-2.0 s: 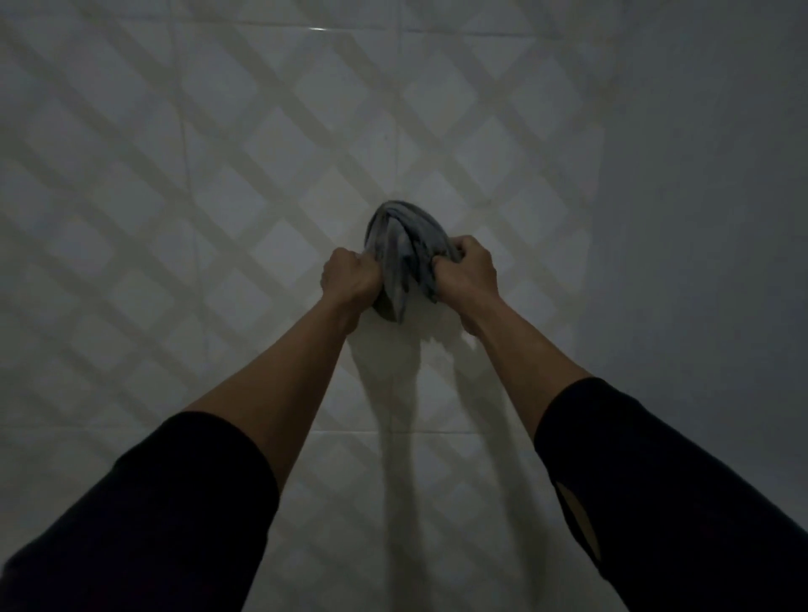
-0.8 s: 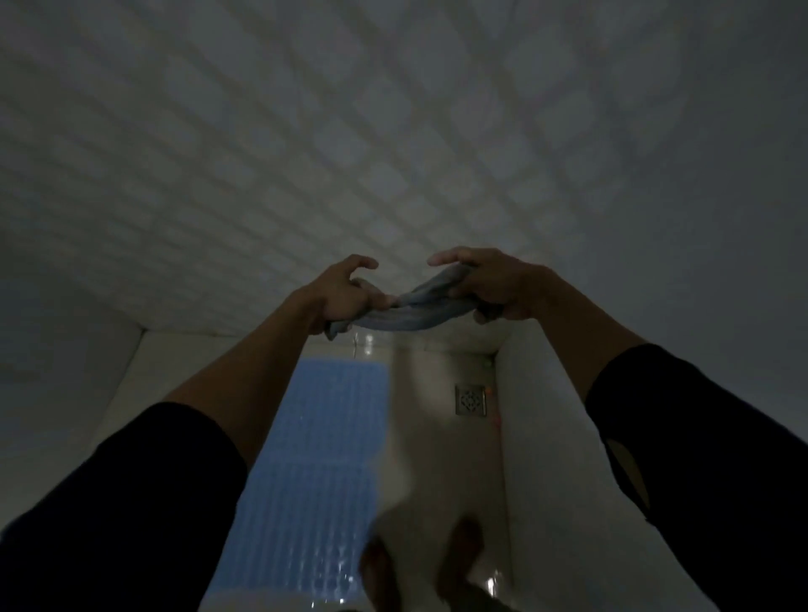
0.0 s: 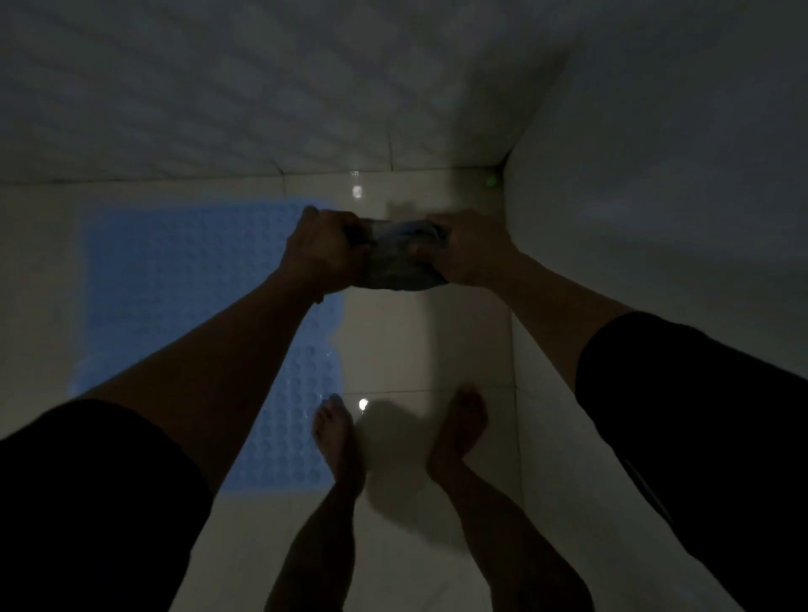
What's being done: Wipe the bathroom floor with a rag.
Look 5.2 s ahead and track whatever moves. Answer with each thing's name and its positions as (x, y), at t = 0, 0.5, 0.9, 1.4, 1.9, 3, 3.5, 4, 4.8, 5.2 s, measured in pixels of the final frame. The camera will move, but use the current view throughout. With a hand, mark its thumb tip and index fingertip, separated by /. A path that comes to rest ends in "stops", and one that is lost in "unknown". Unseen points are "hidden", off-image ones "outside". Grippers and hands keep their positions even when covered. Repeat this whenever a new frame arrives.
grey-blue striped rag: (398, 255) (375, 247) (371, 205) (372, 194) (372, 194) (366, 256) (360, 275) (362, 311) (368, 377) (367, 385)
left hand: (369, 239)/(363, 226) (360, 243)/(354, 227) (359, 204)/(351, 185) (362, 193)/(354, 183) (366, 190)/(358, 171) (363, 256)/(351, 231) (357, 276)/(345, 252) (358, 321)/(346, 291) (362, 385)/(352, 356) (365, 391)/(354, 363)
right hand: (413, 243)/(422, 236) (391, 245)/(396, 222) (382, 205)/(388, 185) (381, 191)/(389, 172) (379, 192)/(382, 170) (374, 260)/(376, 235) (368, 278)/(371, 253) (370, 313)/(372, 289) (375, 381)/(382, 357) (376, 390)/(383, 367)

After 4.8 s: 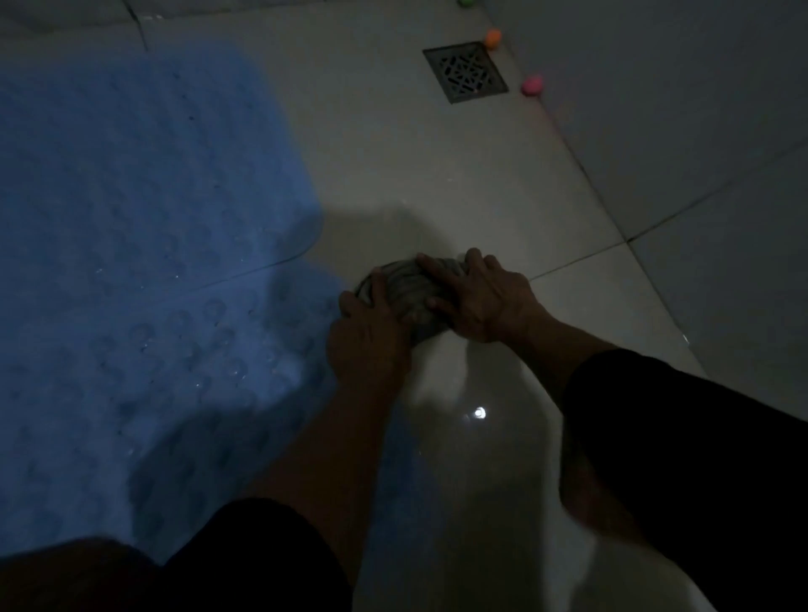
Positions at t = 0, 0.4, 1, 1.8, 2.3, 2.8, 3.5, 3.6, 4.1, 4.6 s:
grey-blue striped rag: (412, 297) (416, 310) (437, 352) (473, 488) outside outside outside outside outside outside
left hand: (406, 316)/(368, 268) (417, 324)/(375, 279) (443, 366)/(398, 322) (482, 504)/(423, 483) outside outside outside outside outside outside
right hand: (429, 295)/(425, 248) (437, 310)/(434, 264) (461, 350)/(455, 305) (500, 481)/(470, 435) (469, 577)/(425, 546) outside outside outside outside outside

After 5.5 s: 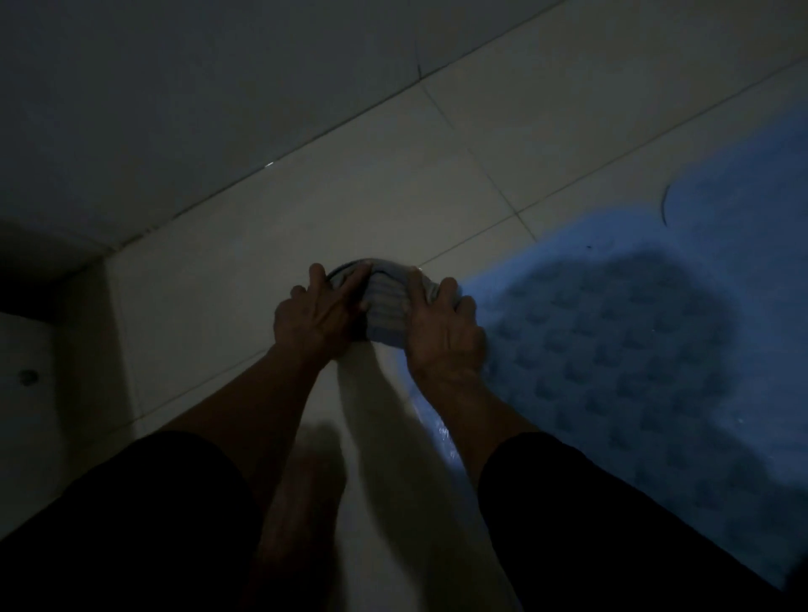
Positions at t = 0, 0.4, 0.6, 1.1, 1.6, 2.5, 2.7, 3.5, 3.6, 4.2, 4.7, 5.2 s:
grey-blue striped rag: (385, 302) (435, 269) (457, 250) (535, 200) (551, 188) (667, 135) (699, 121) (752, 97) (755, 94) (806, 70) outside outside
left hand: (368, 298)/(363, 255) (422, 256)/(422, 217) (446, 237)/(445, 198) (526, 187)/(532, 152) (541, 175)/(551, 138) (659, 123)/(670, 79) (693, 108)/(703, 63) (754, 78)/(761, 37) (755, 76)/(761, 36) outside outside outside
right hand: (418, 323)/(423, 266) (460, 296)/(481, 255) (481, 279)/(499, 234) (555, 211)/(589, 178) (570, 190)/(611, 164) (699, 137)/(736, 113) (734, 123)/(762, 113) (773, 103)/(802, 96) (781, 99)/outside outside outside outside

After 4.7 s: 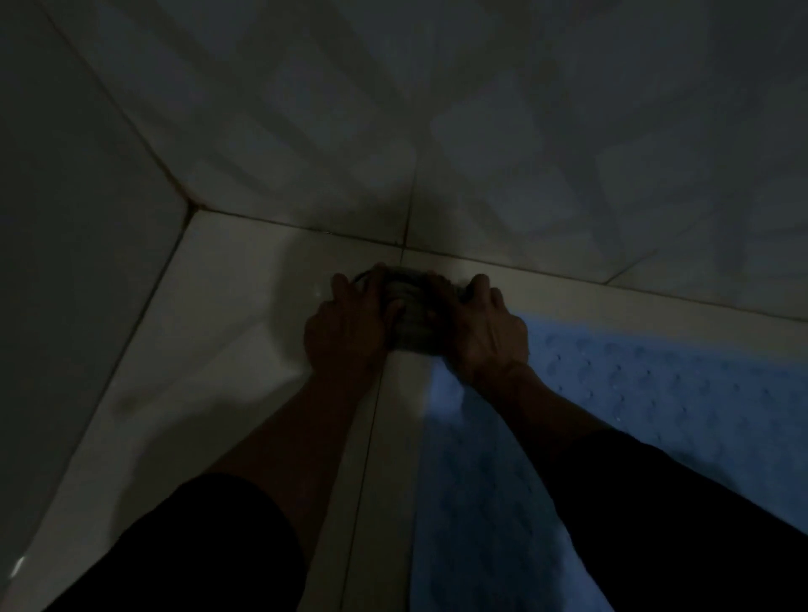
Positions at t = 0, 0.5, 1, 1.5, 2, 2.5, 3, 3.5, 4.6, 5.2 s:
grey-blue striped rag: (412, 309) (408, 293) (450, 291) (534, 304) (609, 320) (653, 328) (702, 340) (749, 345) outside outside
left hand: (400, 300)/(376, 263) (394, 291)/(374, 274) (439, 279)/(412, 250) (527, 291)/(500, 261) (610, 307)/(578, 272) (653, 322)/(622, 290) (711, 329)/(668, 297) (757, 338)/(720, 302) outside outside
right hand: (431, 327)/(435, 271) (435, 298)/(438, 252) (476, 283)/(474, 253) (557, 297)/(554, 270) (632, 314)/(628, 290) (682, 322)/(678, 290) (729, 337)/(732, 302) (782, 336)/(780, 304) outside outside

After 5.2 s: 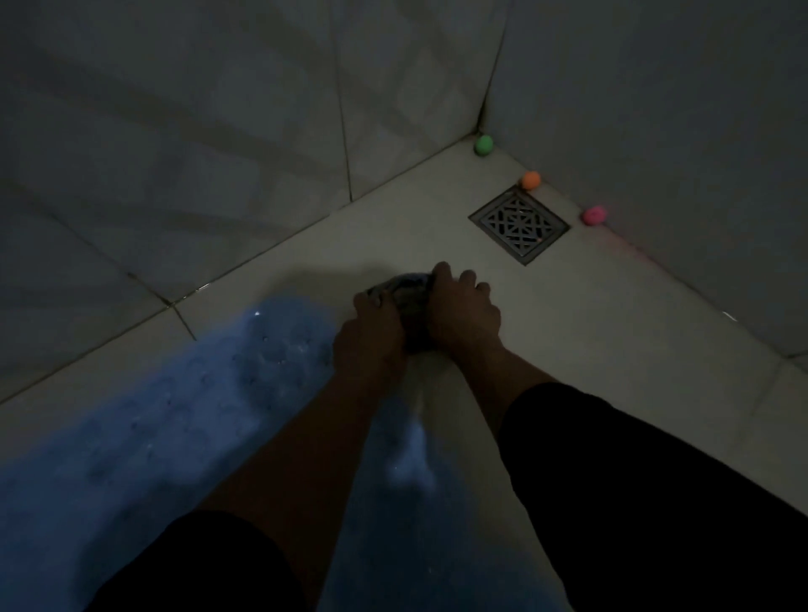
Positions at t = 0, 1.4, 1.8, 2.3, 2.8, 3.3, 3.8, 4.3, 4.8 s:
grey-blue striped rag: (412, 308) (114, 344) outside hidden hidden hidden hidden hidden hidden
left hand: (404, 326)/(385, 293) (50, 295)/(76, 310) outside unknown
right hand: (427, 306)/(439, 277) (90, 298)/(135, 311) outside/(49, 235) unknown

